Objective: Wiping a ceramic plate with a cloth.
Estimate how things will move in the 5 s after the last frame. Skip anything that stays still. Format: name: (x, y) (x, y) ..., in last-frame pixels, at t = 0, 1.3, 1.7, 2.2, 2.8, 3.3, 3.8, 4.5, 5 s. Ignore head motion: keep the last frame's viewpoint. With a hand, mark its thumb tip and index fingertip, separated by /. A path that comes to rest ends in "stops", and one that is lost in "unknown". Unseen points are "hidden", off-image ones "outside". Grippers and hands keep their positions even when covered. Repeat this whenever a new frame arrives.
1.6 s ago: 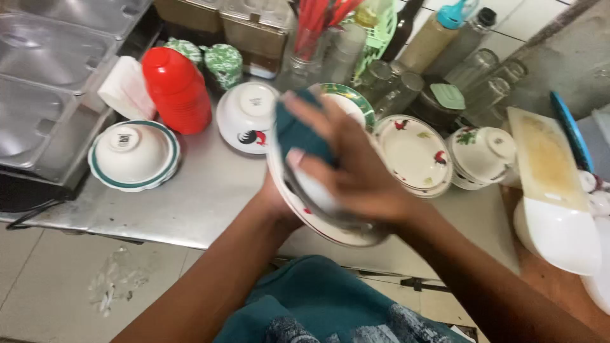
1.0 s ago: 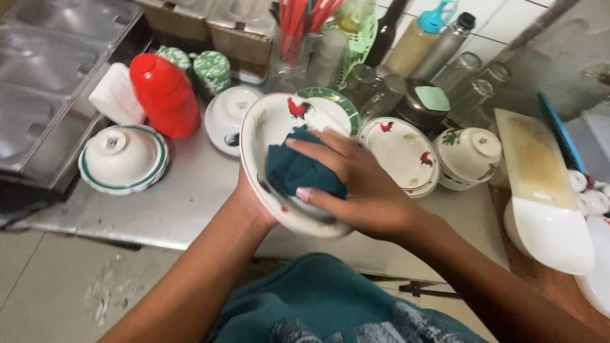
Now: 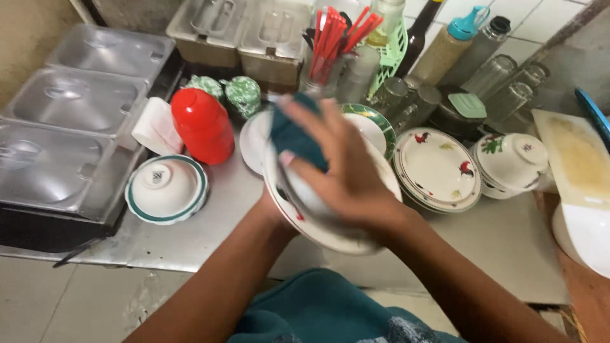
white ceramic plate with rooster pattern: (329, 187) (379, 162) (378, 153) (371, 131) (377, 118) (352, 181) (292, 154) (258, 181) (267, 160)
dark teal cloth: (297, 133) (434, 128) (438, 137) (429, 132) (428, 109) (380, 132) (337, 138) (290, 139) (311, 132)
left hand: (285, 133)/(320, 123) (335, 123)/(380, 101) (334, 112)/(373, 94) (345, 146)/(335, 113) (364, 112)/(351, 85) (320, 170)/(330, 156) (266, 166)/(265, 139) (234, 201)/(238, 177) (241, 170)/(246, 159)
right hand: (287, 162)/(284, 101) (435, 144)/(436, 102) (428, 149)/(413, 132) (416, 143)/(412, 133) (410, 120)/(410, 105) (373, 157)/(373, 130) (321, 150)/(323, 139) (283, 163)/(290, 145) (293, 147)/(299, 143)

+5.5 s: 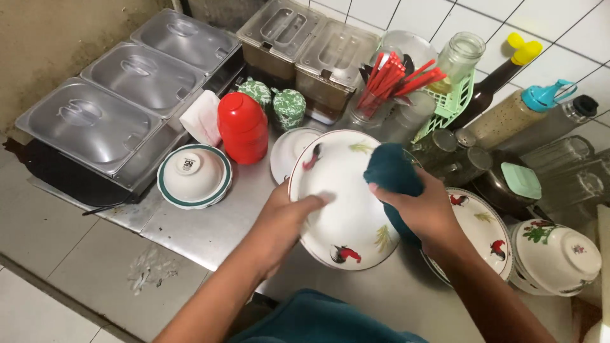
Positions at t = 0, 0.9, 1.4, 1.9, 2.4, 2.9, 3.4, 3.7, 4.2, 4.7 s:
white ceramic plate with rooster pattern: (347, 200) (387, 229) (420, 216) (398, 200) (366, 170) (391, 183) (402, 180) (404, 184) (387, 193) (361, 201)
dark teal cloth: (395, 179) (451, 207) (495, 203) (473, 197) (452, 238) (433, 247) (455, 231) (460, 169) (401, 157) (370, 107)
left hand: (325, 198)/(330, 183) (358, 204)/(360, 200) (394, 185)/(391, 186) (382, 169)/(322, 190) (320, 143)/(371, 140) (358, 141)/(412, 148) (359, 142)/(417, 133) (345, 136)/(405, 127) (317, 136)/(393, 133) (305, 132)/(363, 136)
right hand: (374, 189)/(383, 179) (437, 212)/(427, 206) (493, 214)/(469, 203) (454, 223)/(455, 205) (446, 249)/(462, 203) (435, 264)/(432, 210) (456, 268)/(449, 198) (435, 204)/(459, 123) (386, 191)/(377, 161) (349, 134)/(355, 119)

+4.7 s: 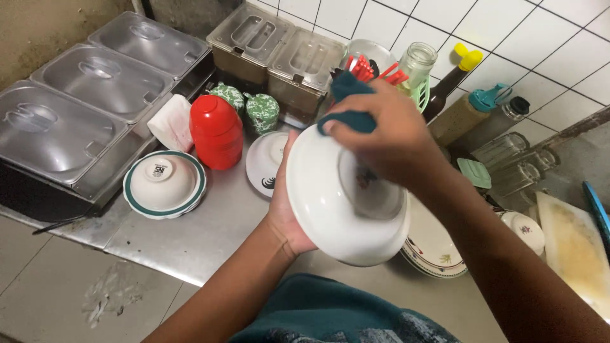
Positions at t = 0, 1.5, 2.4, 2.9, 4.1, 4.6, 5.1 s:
white ceramic plate with rooster pattern: (348, 193) (302, 198) (306, 183) (302, 175) (296, 177) (305, 183) (296, 167)
dark teal cloth: (350, 107) (330, 135) (375, 159) (376, 171) (337, 127) (329, 165) (383, 175)
left hand: (291, 132)/(346, 133) (250, 140)/(306, 136) (241, 140)/(294, 130) (237, 129)/(290, 120) (233, 123)/(294, 117) (246, 134)/(301, 127) (226, 129)/(282, 113)
right hand: (333, 131)/(336, 119) (310, 134)/(319, 127) (358, 143)/(357, 147) (362, 157)/(366, 159) (313, 105)/(318, 110) (310, 193)/(315, 173) (368, 155)/(371, 152)

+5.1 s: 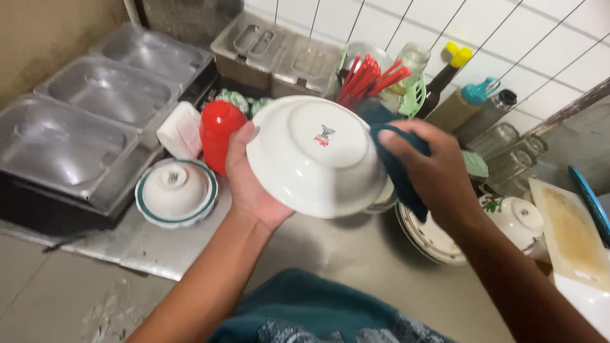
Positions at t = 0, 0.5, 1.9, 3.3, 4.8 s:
white ceramic plate with rooster pattern: (317, 156) (357, 146) (300, 178) (322, 191) (315, 199)
dark teal cloth: (400, 157) (426, 189) (291, 186) (280, 170) (308, 145)
left hand: (251, 123)/(299, 106) (293, 122)/(318, 124) (274, 147)/(306, 161) (286, 132)/(314, 142) (284, 166)/(310, 157)
right hand: (387, 139)/(386, 137) (417, 154)/(399, 151) (298, 223)/(281, 156) (288, 183)/(276, 137) (300, 172)/(307, 107)

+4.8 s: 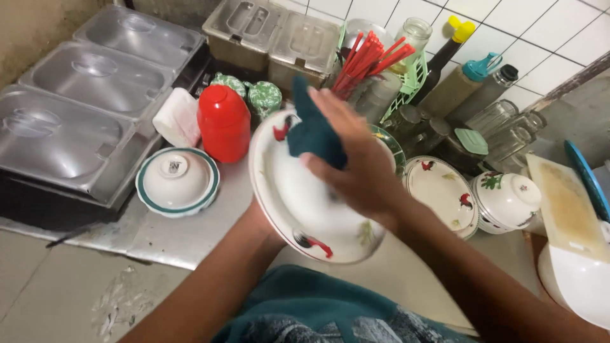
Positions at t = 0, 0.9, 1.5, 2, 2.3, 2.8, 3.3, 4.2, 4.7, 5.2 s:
white ceramic plate with rooster pattern: (319, 187) (312, 185) (311, 194) (330, 194) (306, 198) (319, 195) (324, 185) (311, 186) (328, 191) (324, 197)
dark teal cloth: (315, 131) (278, 166) (322, 172) (326, 145) (327, 185) (320, 163) (329, 143) (313, 141) (291, 152) (305, 158)
left hand: (286, 153)/(313, 143) (298, 153)/(321, 138) (283, 162)/(309, 140) (316, 156)/(338, 136) (293, 157)/(320, 145) (280, 186)/(281, 125) (294, 142)/(331, 134) (281, 155)/(301, 156) (276, 176)/(299, 153) (283, 156)/(318, 144)
right hand: (306, 160)/(313, 91) (279, 195)/(270, 133) (321, 205)/(304, 156) (316, 171)/(324, 113) (325, 220)/(313, 168) (315, 193)/(317, 137) (318, 156)/(320, 121) (301, 158)/(305, 116) (284, 183)/(280, 127) (303, 186)/(296, 133)

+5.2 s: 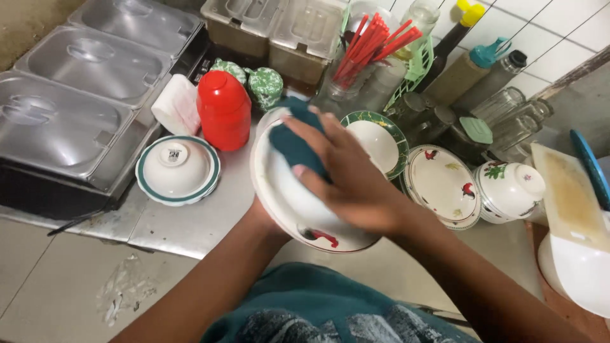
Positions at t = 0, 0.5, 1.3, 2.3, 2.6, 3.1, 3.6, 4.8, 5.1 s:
white ceramic plate with rooster pattern: (319, 184) (308, 174) (317, 188) (331, 189) (341, 197) (333, 193) (351, 180) (323, 182) (344, 188)
dark teal cloth: (299, 143) (317, 138) (302, 147) (336, 180) (344, 160) (349, 175) (384, 179) (346, 134) (338, 144)
left hand: (277, 141)/(314, 128) (271, 133)/(311, 122) (292, 148)/(319, 129) (323, 162)/(342, 137) (305, 149)/(342, 139) (296, 150)/(345, 153) (319, 150)/(355, 143) (318, 157)/(333, 147) (318, 156)/(334, 150)
right hand: (297, 173)/(290, 116) (311, 167)/(321, 107) (301, 173)/(297, 124) (331, 216)/(329, 154) (337, 180)/(344, 128) (344, 202)/(345, 150) (387, 215)/(361, 156) (342, 162)/(344, 111) (345, 178)/(323, 127)

